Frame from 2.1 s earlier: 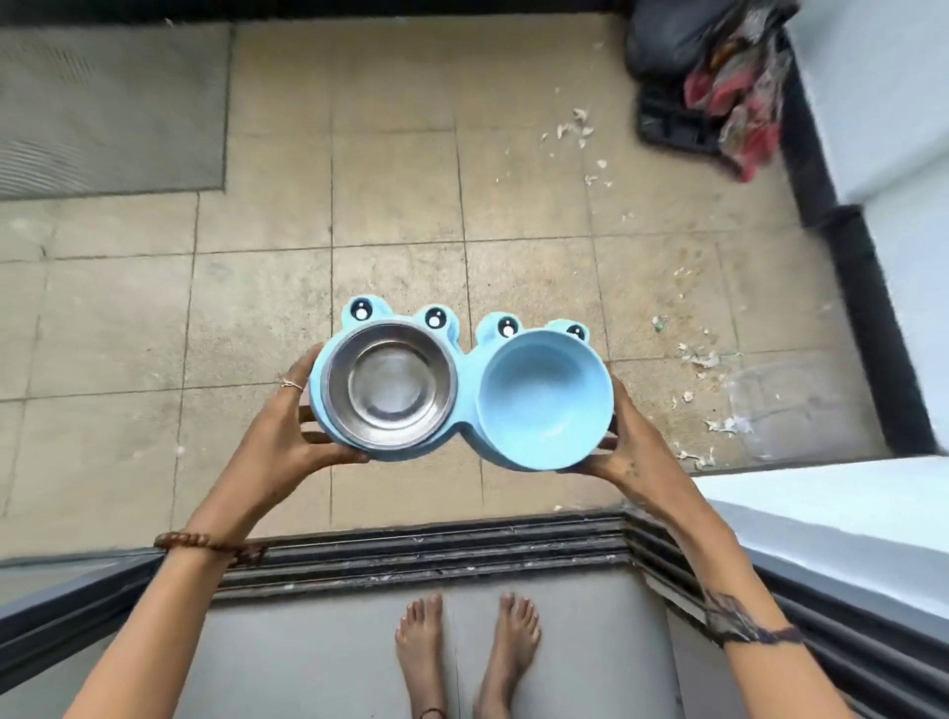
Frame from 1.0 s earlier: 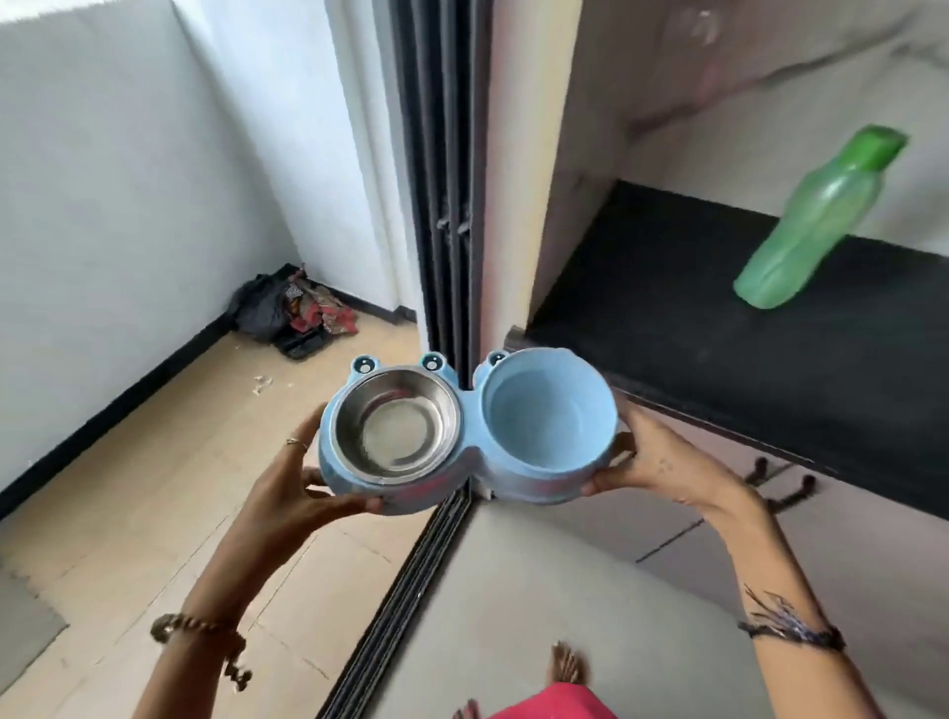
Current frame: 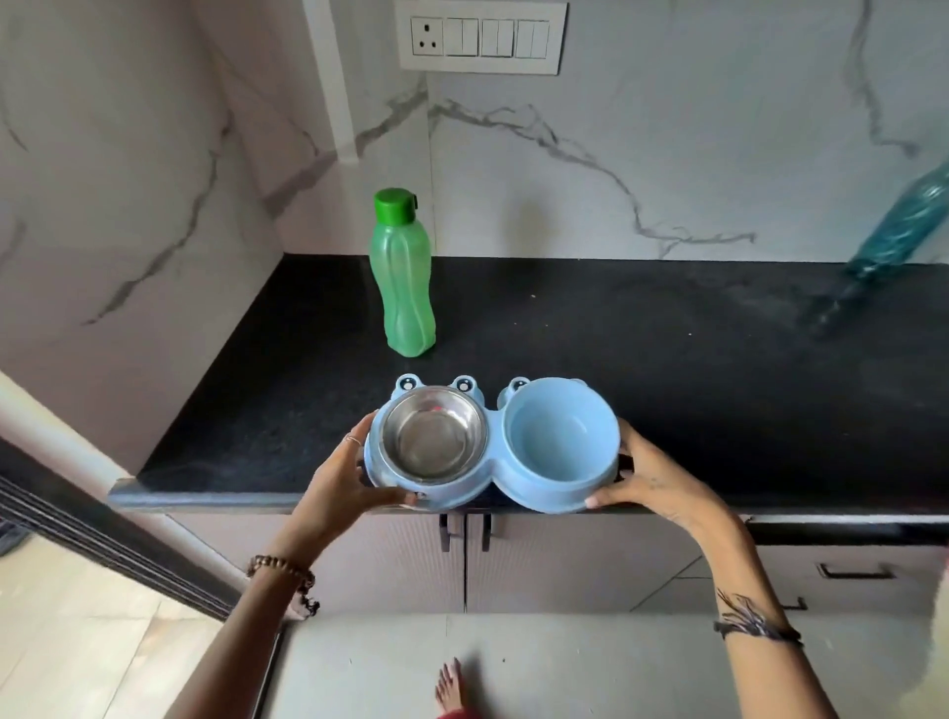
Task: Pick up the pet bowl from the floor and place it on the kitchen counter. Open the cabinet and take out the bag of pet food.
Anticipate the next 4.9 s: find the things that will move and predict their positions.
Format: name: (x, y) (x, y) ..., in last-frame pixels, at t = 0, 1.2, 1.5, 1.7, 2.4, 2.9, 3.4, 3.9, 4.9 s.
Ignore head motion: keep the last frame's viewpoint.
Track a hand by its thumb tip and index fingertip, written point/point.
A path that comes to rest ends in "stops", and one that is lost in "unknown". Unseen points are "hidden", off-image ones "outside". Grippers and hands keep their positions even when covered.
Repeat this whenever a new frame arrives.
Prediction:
light blue double pet bowl: (494, 442) (489, 366) (487, 369) (488, 370) (495, 354) hidden hidden hidden hidden
left hand: (432, 497)/(405, 407) (441, 400)/(427, 353) (440, 398)/(426, 354) (439, 402)/(421, 357) (447, 288)/(447, 254) outside outside outside unknown
right hand: (583, 507)/(585, 414) (555, 409)/(576, 357) (552, 412)/(565, 365) (552, 412)/(564, 365) (541, 290)/(549, 239) outside outside outside outside

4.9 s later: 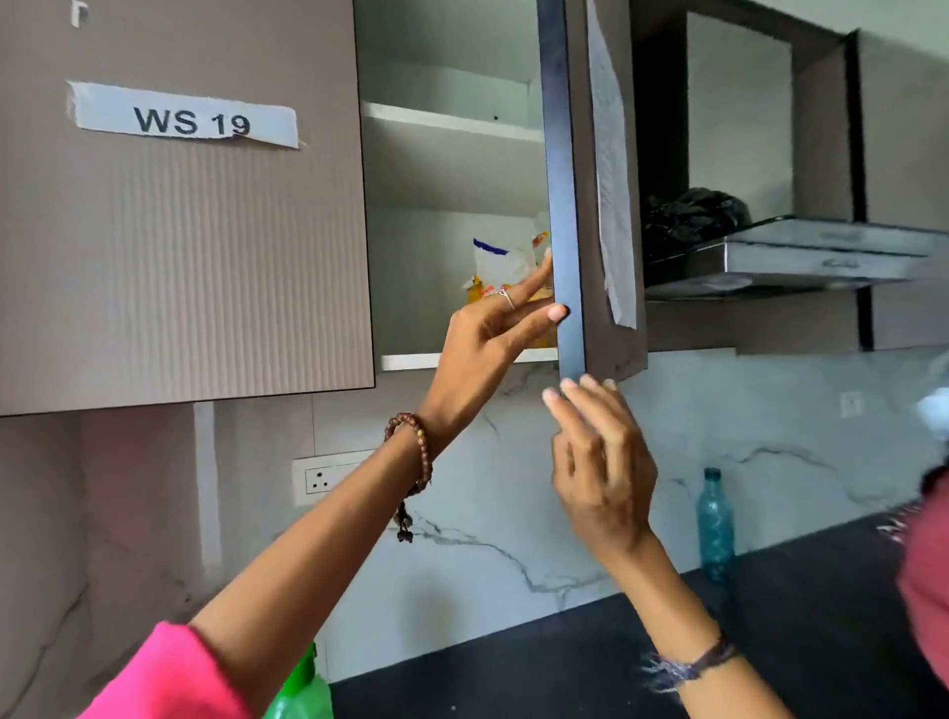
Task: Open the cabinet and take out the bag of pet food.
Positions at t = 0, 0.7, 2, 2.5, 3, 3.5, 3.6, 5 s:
cabinet door with instruction sheet: (596, 148) (794, 134) (665, 235) stops
cabinet door labelled WS 19: (178, 163) (178, 163) (178, 163) (178, 163) (219, 165) (207, 116) (193, 101) outside
left hand: (566, 310)/(569, 272) (909, 331)/(933, 267) (562, 340)/(563, 336) (394, 340)/(389, 340) (377, 338)/(374, 321) (326, 312)/(319, 327) (307, 315)/(305, 333) outside

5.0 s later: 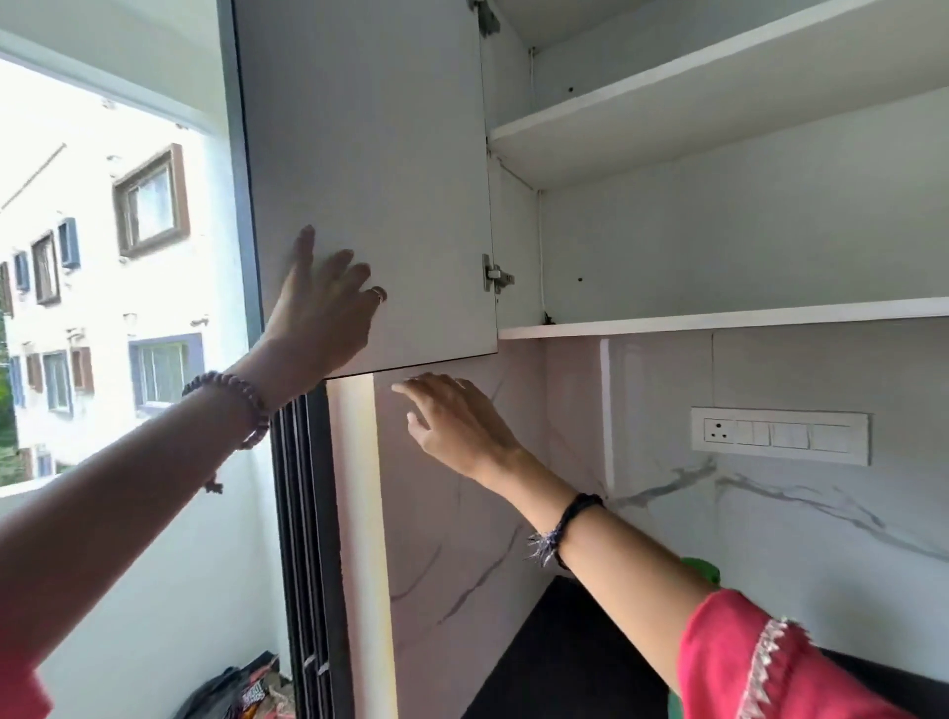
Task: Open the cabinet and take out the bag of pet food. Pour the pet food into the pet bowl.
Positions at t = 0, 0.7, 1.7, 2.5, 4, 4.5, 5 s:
cabinet door labelled WS 19: (371, 156) (521, 217) hidden hidden hidden hidden hidden
left hand: (364, 310)/(375, 286) (921, 295)/(916, 275) outside outside outside outside outside
right hand: (417, 410)/(398, 382) outside outside outside outside outside outside

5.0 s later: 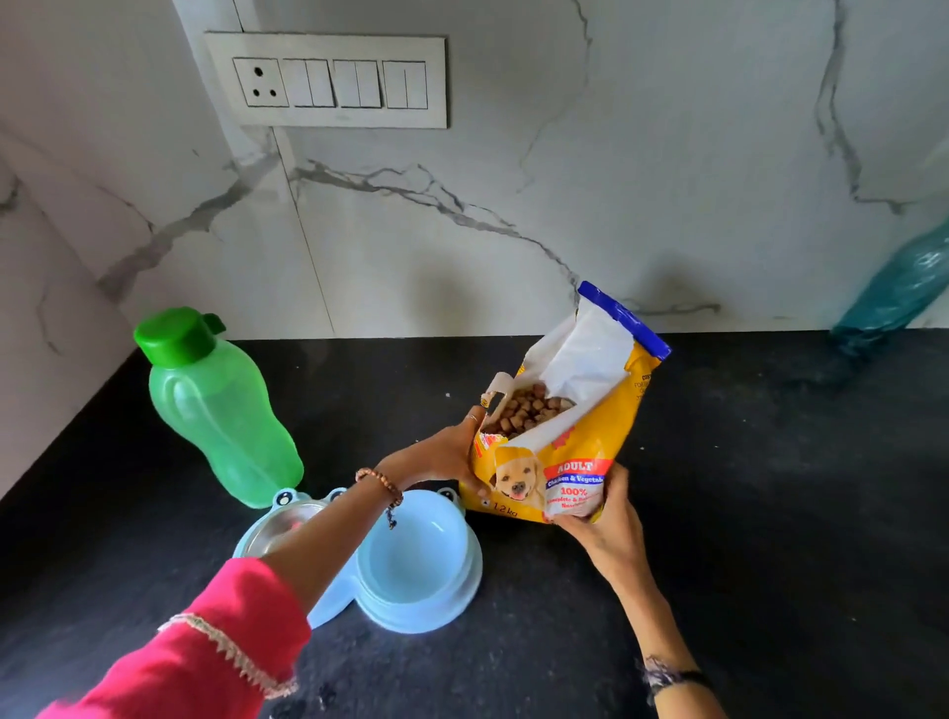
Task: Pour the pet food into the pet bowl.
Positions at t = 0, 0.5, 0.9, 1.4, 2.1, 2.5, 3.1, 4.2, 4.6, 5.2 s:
handful of kibble: hidden hidden hidden hidden (541, 429) (545, 427) (460, 459) (412, 558) stops
left hand: (490, 494)/(493, 412) (458, 463)/(475, 436) (495, 478)/(472, 402) (473, 486)/(486, 433) (476, 483)/(487, 432) (468, 475)/(482, 436) (413, 473)/(426, 467) (365, 522)/(372, 509) stops
right hand: (546, 516)/(589, 462) (557, 510)/(582, 483) (539, 382)/(538, 358) (518, 477)/(520, 404) (527, 462)/(521, 435) (524, 434)/(518, 419) (431, 472)/(423, 457) (494, 364)/(495, 372) (514, 464)/(517, 394) (512, 463)/(512, 409)

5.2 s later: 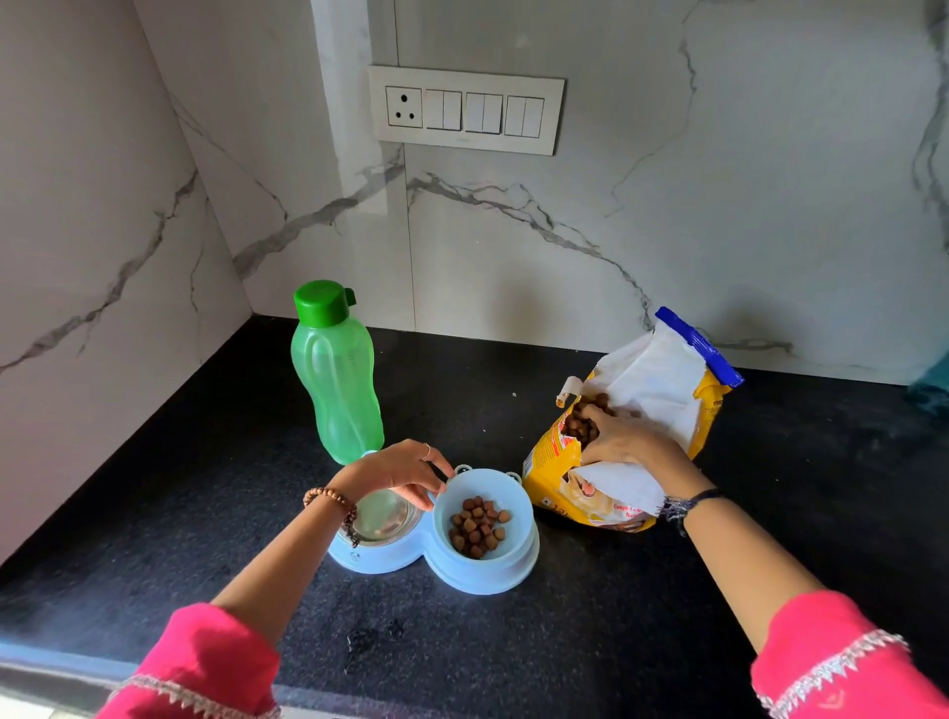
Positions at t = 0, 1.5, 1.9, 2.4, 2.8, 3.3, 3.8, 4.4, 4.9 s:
handful of kibble: (596, 427) (615, 409) (525, 443) (480, 518) (483, 523) (483, 523) (483, 523) (483, 523) hidden
handful of kibble: hidden hidden hidden hidden hidden hidden (591, 430) (521, 463) (483, 513)
right hand: (578, 458)/(581, 410) (595, 410)/(591, 397) (507, 460)/(502, 439) (476, 536)/(461, 508) (520, 432)/(500, 435) (569, 425)/(579, 403) (582, 434)/(582, 438) (502, 468)/(499, 464) (490, 507)/(471, 495)

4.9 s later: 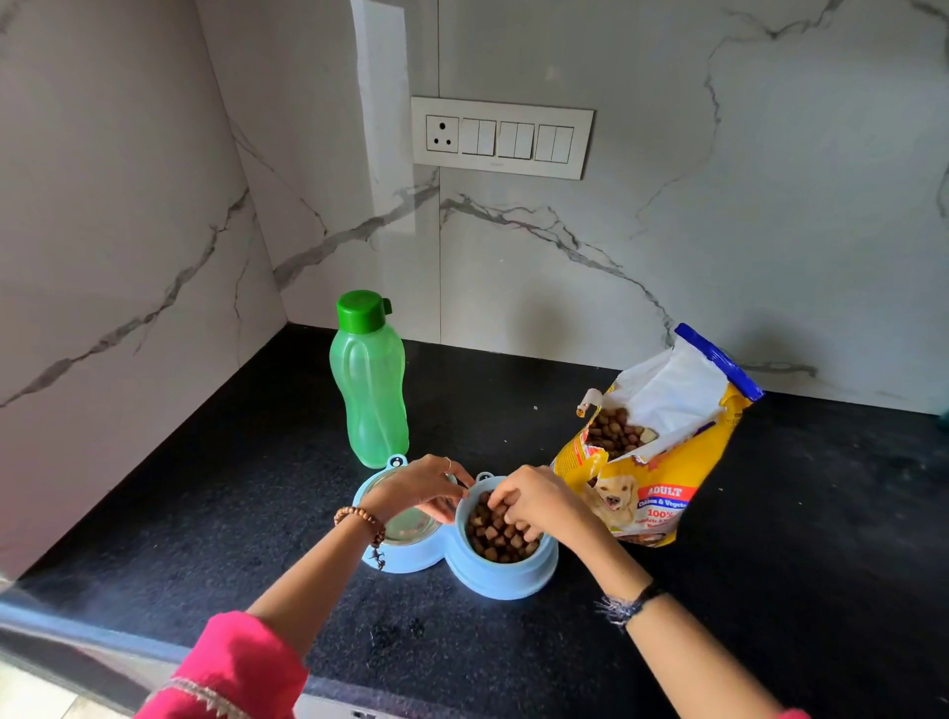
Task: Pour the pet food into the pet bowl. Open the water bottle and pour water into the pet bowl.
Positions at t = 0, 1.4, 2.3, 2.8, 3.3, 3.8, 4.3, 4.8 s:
left hand: (468, 494)/(476, 490) (549, 463)/(557, 448) (357, 353)/(341, 329) (379, 334)/(380, 313) (356, 332)/(327, 312) (367, 328)/(333, 277) (394, 327)/(361, 256) (383, 338)/(373, 290)
right hand: (511, 513)/(492, 500) (627, 538)/(643, 526) (391, 434)/(421, 384) (329, 396)/(390, 349) (326, 381)/(380, 347) (329, 380)/(392, 354) (324, 390)/(394, 354) (319, 392)/(386, 356)

